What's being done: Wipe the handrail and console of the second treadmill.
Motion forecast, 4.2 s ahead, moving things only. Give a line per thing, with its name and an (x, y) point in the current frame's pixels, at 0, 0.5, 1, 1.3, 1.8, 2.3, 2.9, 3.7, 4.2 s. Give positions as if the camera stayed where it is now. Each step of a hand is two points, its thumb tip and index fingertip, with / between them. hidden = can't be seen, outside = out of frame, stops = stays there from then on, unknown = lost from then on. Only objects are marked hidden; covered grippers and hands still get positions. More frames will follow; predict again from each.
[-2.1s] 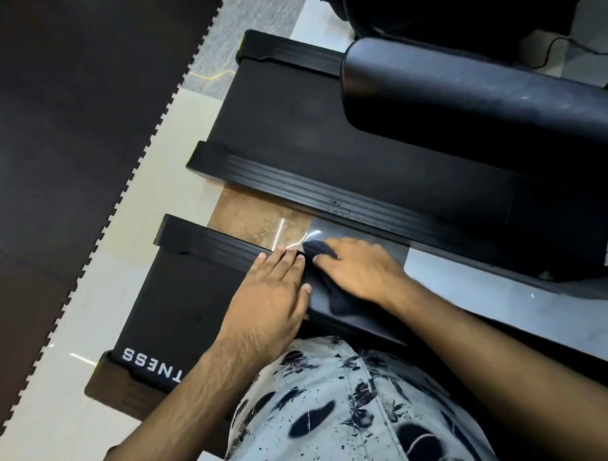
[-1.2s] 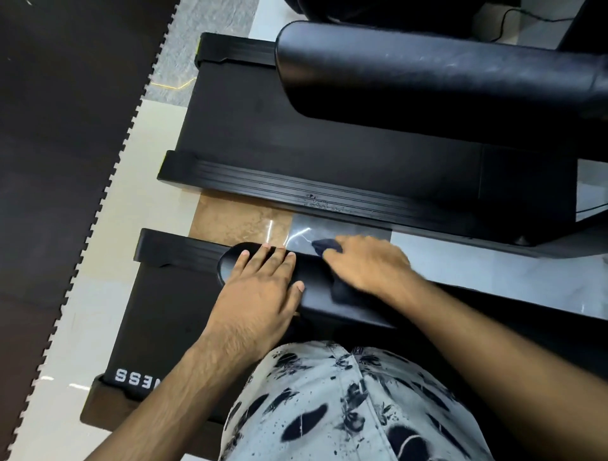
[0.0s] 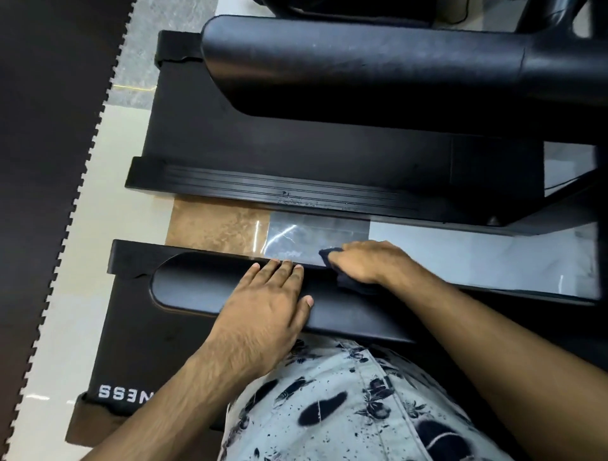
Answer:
dark blue cleaning cloth: (344, 274) (367, 290) (399, 299) (434, 302) (467, 292) (483, 308) (530, 311) (586, 322) outside
left hand: (316, 292)/(307, 255) (339, 293)/(331, 255) (386, 301)/(374, 262) (413, 306)/(398, 265) (447, 308)/(434, 272) (479, 310)/(463, 275) (531, 316)/(516, 277) (587, 332)/(562, 297) outside
right hand: (329, 257)/(337, 260) (356, 258)/(366, 261) (392, 271)/(393, 267) (426, 272)/(424, 268) (460, 268)/(463, 269) (481, 280)/(476, 279) (524, 281)/(517, 280) (580, 296)/(568, 296) outside

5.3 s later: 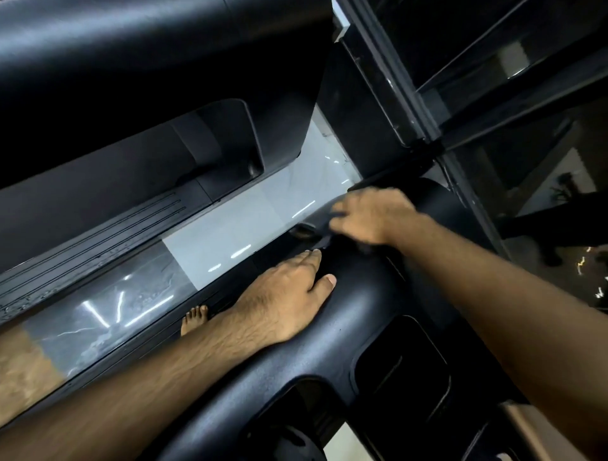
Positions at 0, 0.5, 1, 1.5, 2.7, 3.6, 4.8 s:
dark blue cleaning cloth: (355, 240) (368, 211) (404, 181) (447, 210) outside outside outside
left hand: (333, 274)/(320, 243) (360, 255)/(348, 226) (379, 248)/(374, 216) (367, 251)/(371, 224) outside outside outside
right hand: (333, 216)/(338, 209) (355, 209)/(366, 199) (392, 185)/(407, 179) (406, 234)/(433, 211) outside outside outside

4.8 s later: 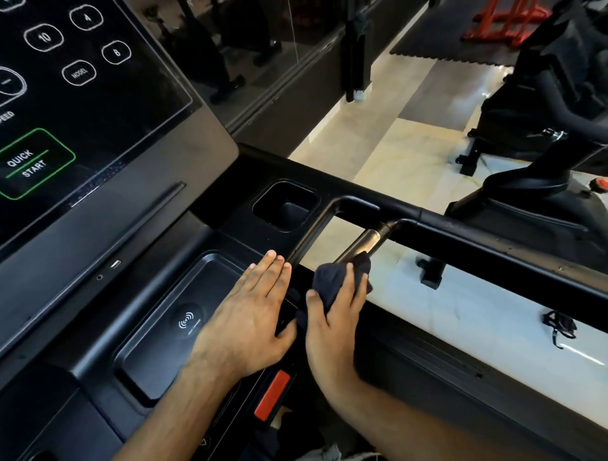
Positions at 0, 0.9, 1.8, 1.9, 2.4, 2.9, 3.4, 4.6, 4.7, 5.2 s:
dark blue cleaning cloth: (333, 279) (350, 262) (329, 297) (330, 290) (270, 253) (289, 246) (283, 262) (315, 208) (310, 218) (257, 237)
left hand: (301, 313)/(291, 254) (301, 312)/(287, 258) (302, 310)/(291, 254) (299, 312)/(291, 256) (254, 279)/(240, 245) (251, 253)/(236, 221) (250, 246)/(243, 224) (255, 244)/(242, 215) (255, 242)/(242, 213) (234, 246)/(221, 221)
right hand: (309, 288)/(342, 262) (321, 251)/(338, 251) (334, 277)/(339, 270) (324, 289)/(346, 264) (268, 257)/(269, 217) (296, 237)/(319, 235) (302, 236)/(315, 251) (338, 194)/(354, 208) (329, 196)/(348, 205) (250, 252)/(251, 219)

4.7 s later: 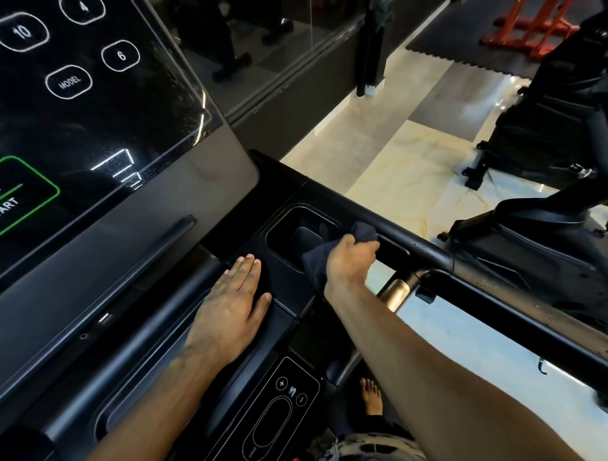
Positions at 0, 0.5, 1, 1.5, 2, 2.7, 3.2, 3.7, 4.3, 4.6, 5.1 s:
dark blue cleaning cloth: (328, 255) (272, 284) (231, 267) (270, 264) (309, 247) (310, 216) (277, 221) (271, 226) (247, 174) (243, 175) (265, 174)
left hand: (269, 290)/(256, 252) (244, 293)/(230, 259) (221, 305)/(211, 275) (227, 306)/(210, 265) (252, 298)/(231, 260) (267, 274)/(248, 240) (271, 261)/(245, 236) (271, 264)/(242, 245) (281, 244)/(251, 227) (285, 236)/(258, 219) (293, 230)/(268, 211)
right hand: (353, 236)/(371, 244) (264, 303)/(265, 260) (224, 279)/(224, 251) (257, 289)/(265, 248) (313, 243)/(340, 218) (301, 200)/(315, 180) (269, 208)/(255, 189) (241, 218)/(220, 204) (236, 171)/(222, 156) (238, 169)/(227, 154) (259, 182)/(253, 162)

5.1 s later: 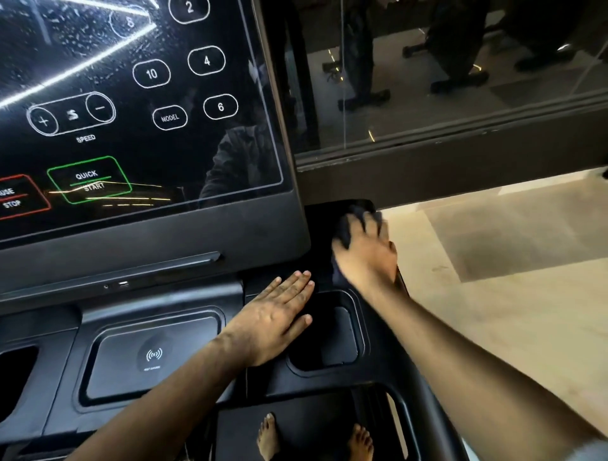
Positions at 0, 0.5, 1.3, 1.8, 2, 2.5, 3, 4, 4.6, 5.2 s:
dark blue cleaning cloth: (351, 233) (375, 257) (390, 297) (336, 319) (298, 328) (293, 359) (302, 367) (342, 317) (319, 334) (298, 332)
left hand: (311, 317)/(313, 276) (306, 318)/(305, 279) (308, 325)/(308, 281) (276, 317)/(282, 281) (258, 319)/(269, 284) (250, 321)/(265, 285) (258, 313)/(270, 280) (263, 314)/(274, 281) (259, 317)/(272, 283) (255, 318)/(275, 284)
right hand: (338, 238)/(350, 214) (367, 252)/(386, 239) (372, 309)/(402, 290) (333, 332)/(337, 284) (305, 317)/(326, 299) (283, 336)/(313, 315) (294, 365)/(298, 351) (334, 337)/(326, 319) (311, 322)/(312, 319) (288, 330)/(293, 321)

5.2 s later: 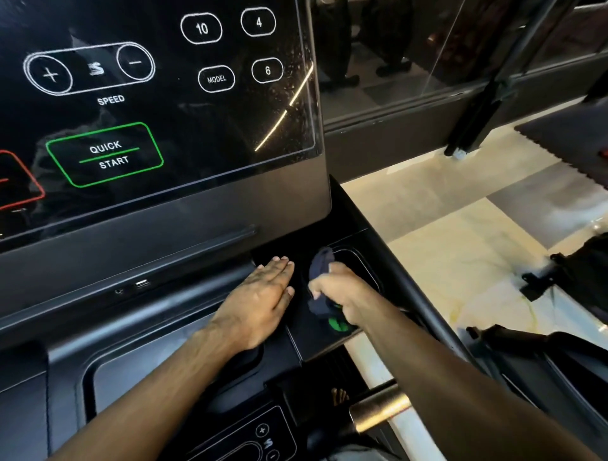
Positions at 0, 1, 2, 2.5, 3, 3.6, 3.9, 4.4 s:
dark blue cleaning cloth: (325, 295) (358, 261) (355, 238) (377, 256) (393, 264) (406, 296) (422, 322) (434, 342)
left hand: (295, 288)/(292, 258) (302, 285)/(300, 254) (343, 268)/(341, 239) (360, 260)/(352, 234) (375, 267)/(367, 239) (383, 290)/(387, 261) (394, 301)/(395, 269) (411, 314)/(418, 283)
right hand: (315, 296)/(316, 287) (363, 298)/(346, 285) (344, 252)/(343, 227) (380, 240)/(384, 234) (378, 270)/(389, 252) (405, 287)/(416, 282) (425, 300)/(437, 300) (447, 315)/(459, 316)

